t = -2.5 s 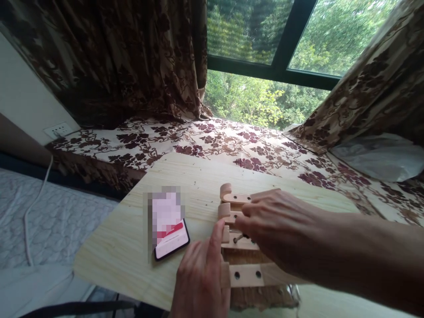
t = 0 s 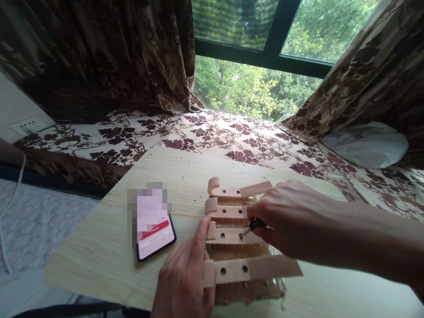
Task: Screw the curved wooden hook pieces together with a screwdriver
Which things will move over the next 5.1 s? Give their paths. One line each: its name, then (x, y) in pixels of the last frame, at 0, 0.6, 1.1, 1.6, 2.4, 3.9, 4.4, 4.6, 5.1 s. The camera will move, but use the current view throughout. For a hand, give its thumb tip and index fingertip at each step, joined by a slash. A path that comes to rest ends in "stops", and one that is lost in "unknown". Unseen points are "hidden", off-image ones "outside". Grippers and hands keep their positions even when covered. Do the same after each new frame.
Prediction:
black-handled screwdriver: (254, 224) (251, 227) (247, 230) (244, 234) hidden (269, 259) (245, 273) (260, 269) (254, 270)
left hand: (204, 258)/(208, 219) (204, 255)/(209, 218) (203, 255)/(208, 218) (204, 254)/(209, 218) (201, 259)/(208, 219) (203, 262)/(208, 223) (204, 261)/(209, 221) (208, 263)/(206, 222) (211, 278)/(214, 270)
right hand: (261, 225)/(268, 235) (260, 225)/(271, 236) (255, 234)/(262, 242) (258, 233)/(261, 243) unknown

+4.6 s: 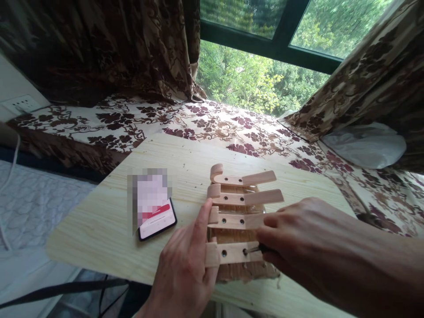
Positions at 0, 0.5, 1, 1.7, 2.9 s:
black-handled screwdriver: (260, 248) (255, 249) (256, 245) (274, 248) (240, 248)
left hand: (208, 243)/(208, 204) (211, 256)/(215, 249) (215, 258)/(216, 254) (217, 261)/(215, 255) (219, 262)/(217, 254)
right hand: (274, 244)/(273, 259) (277, 261)/(278, 277) (272, 261)/(273, 280) (279, 248)/(269, 246) (240, 254)/(240, 263)

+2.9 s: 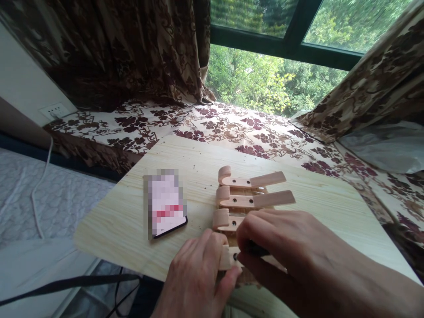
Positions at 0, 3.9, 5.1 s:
black-handled screwdriver: (252, 249) (300, 231) (275, 242)
left hand: (229, 262)/(227, 254) (222, 245)/(224, 228) (228, 249)/(234, 237)
right hand: (251, 256)/(251, 264) (317, 237)/(311, 252) (303, 244)/(303, 262)

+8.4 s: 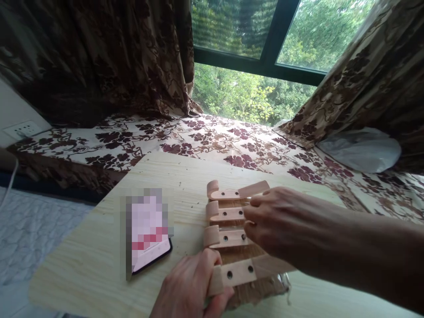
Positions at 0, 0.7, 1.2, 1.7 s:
right hand: (259, 231)/(265, 242) (255, 243)/(268, 261) (259, 228)/(268, 238) (260, 240)/(275, 257)

